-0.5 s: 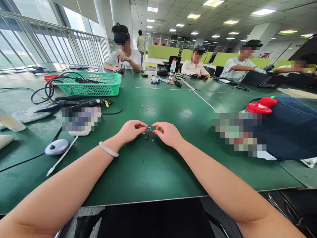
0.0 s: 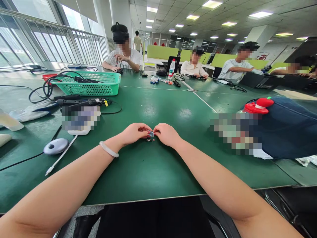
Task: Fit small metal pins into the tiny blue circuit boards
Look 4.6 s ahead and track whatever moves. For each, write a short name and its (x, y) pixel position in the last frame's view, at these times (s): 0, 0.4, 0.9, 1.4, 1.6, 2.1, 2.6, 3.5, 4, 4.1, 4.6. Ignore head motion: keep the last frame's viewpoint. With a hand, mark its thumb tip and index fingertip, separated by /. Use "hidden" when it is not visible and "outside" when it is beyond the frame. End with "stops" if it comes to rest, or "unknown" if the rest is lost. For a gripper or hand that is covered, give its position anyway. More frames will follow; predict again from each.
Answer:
tiny blue circuit board: (152, 134) (143, 129) (146, 131) (145, 129) (144, 128) (147, 129) (148, 127) (149, 128) (145, 126) (143, 126) (146, 129)
left hand: (151, 132)/(152, 132) (144, 127)/(146, 125) (149, 130)/(150, 126) (148, 131)/(146, 128) (146, 130)/(148, 125) (150, 129)/(150, 127) (149, 132)/(149, 125) (151, 130)/(148, 128) (147, 127)/(149, 126) (146, 126)/(147, 125) (147, 131)/(149, 128)
right hand: (155, 133)/(154, 135) (150, 140)/(150, 140) (154, 133)/(152, 134) (155, 131)/(152, 132) (155, 130)/(152, 132) (152, 134)/(151, 131) (151, 129)/(154, 124) (154, 129)/(151, 120) (156, 135)/(154, 135) (155, 136)/(154, 137) (156, 140)/(156, 142)

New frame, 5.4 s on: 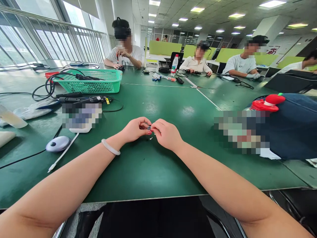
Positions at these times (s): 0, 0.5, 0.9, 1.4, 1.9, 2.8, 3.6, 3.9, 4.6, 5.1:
right hand: (154, 129)/(151, 131) (154, 131)/(151, 133) (152, 135)/(153, 138) (152, 130)/(153, 132) (150, 132)/(155, 131) (154, 129)/(152, 132) (153, 129)/(150, 129) (159, 127)/(155, 125) (157, 131)/(156, 134) (159, 130)/(158, 133)

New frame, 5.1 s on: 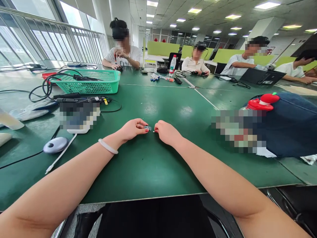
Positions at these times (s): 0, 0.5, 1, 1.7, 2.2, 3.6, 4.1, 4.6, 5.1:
left hand: (150, 132)/(147, 127) (150, 132)/(147, 127) (150, 132)/(147, 127) (150, 132)/(147, 127) (151, 133)/(148, 127) (130, 121)/(130, 118) (114, 117)/(113, 117) (130, 119)/(130, 118) (144, 121)/(146, 121)
right hand: (157, 130)/(156, 133) (155, 128)/(152, 130) (157, 133)/(156, 137) (156, 131)/(155, 134) (156, 124)/(154, 127) (155, 125)/(156, 125) (158, 123)/(158, 124) (155, 125)/(155, 128) (152, 132)/(151, 135)

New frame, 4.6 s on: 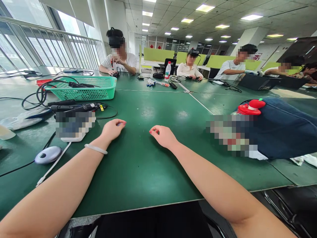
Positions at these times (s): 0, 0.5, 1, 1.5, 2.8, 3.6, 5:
left hand: (126, 125)/(126, 124) (140, 128)/(142, 127) (143, 136)/(146, 130) (146, 135)/(149, 129) (143, 135)/(145, 130) (142, 136)/(145, 131) (145, 139)/(143, 136)
right hand: (151, 131)/(151, 134) (149, 138)/(147, 141) (151, 141)/(153, 143) (148, 130)/(148, 133) (150, 141)/(151, 143) (154, 138)/(153, 140) (158, 136)/(157, 139)

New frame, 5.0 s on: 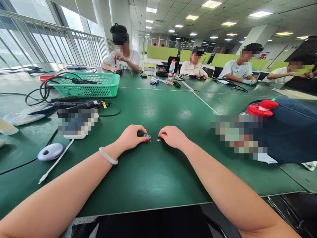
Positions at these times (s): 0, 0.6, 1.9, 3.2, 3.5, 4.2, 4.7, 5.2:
left hand: (148, 139)/(146, 136) (115, 116)/(105, 110) (113, 119)/(101, 107) (149, 140)/(151, 131) (149, 142)/(151, 135) (148, 140)/(151, 138) (149, 140)/(153, 133) (149, 142)/(150, 139)
right hand: (162, 135)/(160, 139) (158, 137)/(159, 141) (157, 138)/(158, 141) (157, 141)/(157, 140) (157, 143)/(156, 142) (160, 141)/(158, 143) (159, 139)/(159, 143) (159, 142)/(159, 146)

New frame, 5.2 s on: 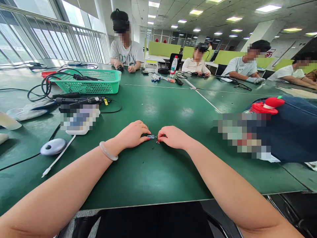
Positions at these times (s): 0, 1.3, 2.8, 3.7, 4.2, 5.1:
tiny blue circuit board: (151, 137) (152, 134) (150, 134) (151, 134) (152, 131) (153, 128)
left hand: (151, 138)/(151, 135) (152, 137)/(152, 133) (150, 137)/(151, 135) (151, 137)/(149, 135) (151, 135)/(150, 132) (152, 131)/(152, 127)
right hand: (160, 139)/(160, 143) (157, 134)/(156, 136) (155, 147)/(155, 147) (157, 134)/(158, 137) (156, 134)/(158, 136) (156, 131)/(160, 132)

